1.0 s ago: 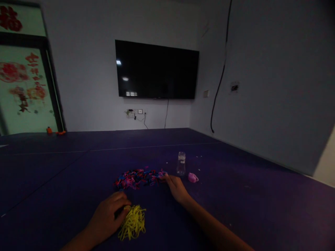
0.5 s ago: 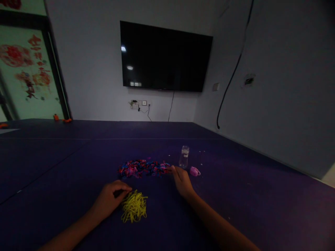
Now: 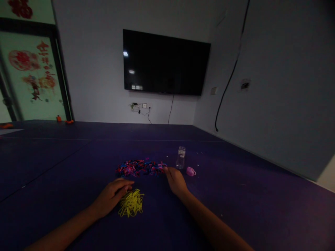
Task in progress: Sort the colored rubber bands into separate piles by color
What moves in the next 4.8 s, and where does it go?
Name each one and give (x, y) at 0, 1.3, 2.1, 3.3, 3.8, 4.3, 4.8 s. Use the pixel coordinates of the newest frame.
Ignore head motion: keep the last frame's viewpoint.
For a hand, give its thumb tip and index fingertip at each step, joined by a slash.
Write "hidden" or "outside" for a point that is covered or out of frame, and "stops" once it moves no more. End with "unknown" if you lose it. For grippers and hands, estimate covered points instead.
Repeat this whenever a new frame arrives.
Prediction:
pile of yellow rubber bands: (132, 203) (131, 212) (131, 204) (131, 212) (128, 207) stops
left hand: (129, 189)/(136, 185) (138, 229)/(148, 206) (137, 221)/(142, 189) (138, 222)/(145, 203) (106, 167)/(119, 172) (116, 170)/(126, 182) (128, 180)/(132, 189)
right hand: (165, 168)/(163, 174) (160, 175)/(160, 179) (159, 175)/(160, 179) (163, 171)/(160, 173) (173, 170)/(168, 164) (179, 170)/(175, 166) (168, 176)/(162, 173)

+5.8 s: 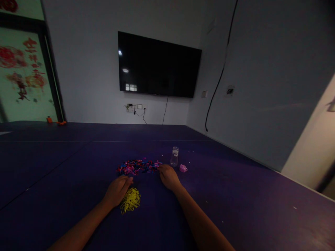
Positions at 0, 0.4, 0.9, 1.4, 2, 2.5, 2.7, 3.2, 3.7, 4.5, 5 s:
small bunch of black rubber bands: hidden hidden hidden hidden hidden (151, 173) (152, 175) (154, 192) (153, 197) stops
right hand: (161, 173)/(155, 170) (155, 175)/(149, 171) (147, 177)/(144, 172) (147, 177)/(145, 171) (150, 173)/(147, 165) (151, 173)/(146, 171) (151, 172)/(150, 175) (153, 183)/(151, 194) (147, 199)/(145, 197) (158, 174)/(153, 172) (157, 171)/(152, 169)

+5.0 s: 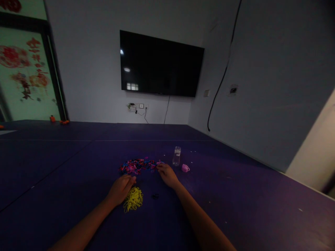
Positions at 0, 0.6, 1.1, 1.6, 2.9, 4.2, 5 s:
a few black rubber bands: hidden hidden hidden hidden hidden (161, 169) (162, 190)
right hand: (159, 170)/(155, 169) (162, 171)/(158, 174) (160, 172)/(156, 173) (159, 172)/(154, 170) (158, 173)/(153, 170) (163, 166)/(157, 168) (160, 172)/(164, 182)

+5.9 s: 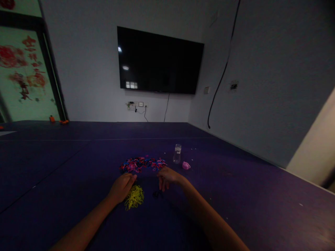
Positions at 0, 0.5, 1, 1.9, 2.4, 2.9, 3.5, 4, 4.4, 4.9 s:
a few black rubber bands: hidden hidden hidden hidden (140, 163) (163, 195) hidden hidden hidden hidden
left hand: (136, 177)/(136, 185) (136, 177)/(136, 185) (138, 172)/(138, 175) (140, 170)/(142, 167) (139, 163)/(142, 163) (165, 190)/(163, 198) (167, 208)/(170, 189) (167, 197)/(168, 186) (137, 164)/(138, 163) (134, 168)/(138, 168)
right hand: (157, 176)/(160, 183) (153, 181)/(156, 190) (161, 165)/(160, 172) stops

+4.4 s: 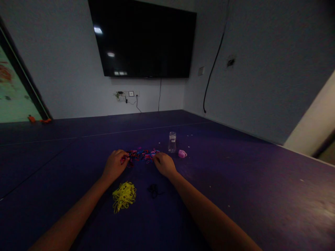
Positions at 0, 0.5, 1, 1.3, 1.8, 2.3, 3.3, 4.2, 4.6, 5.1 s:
a few black rubber bands: hidden hidden hidden hidden hidden hidden hidden (130, 163) (130, 162) (156, 189)
left hand: (128, 158)/(129, 157) (126, 163)/(131, 162) (128, 164)/(130, 161) (124, 163)/(130, 161) (129, 162)/(127, 158) (128, 163)/(130, 160) (131, 162)/(133, 162) (130, 162)/(130, 165) (130, 160)/(130, 163) (156, 187)/(155, 189)

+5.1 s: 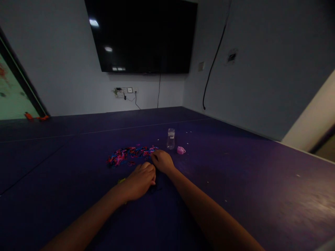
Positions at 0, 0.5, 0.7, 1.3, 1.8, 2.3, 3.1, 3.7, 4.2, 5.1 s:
a few black rubber bands: hidden hidden hidden hidden hidden hidden (132, 154) (135, 161) (152, 183) hidden
left hand: (155, 183)/(154, 185) (146, 172)/(145, 175) (135, 167)/(134, 168) (127, 162)/(130, 165) (126, 158)/(127, 161) (131, 160)/(133, 161) (128, 156)/(134, 155) (131, 164)/(133, 167) (152, 180)/(151, 183) (140, 159)/(143, 159)

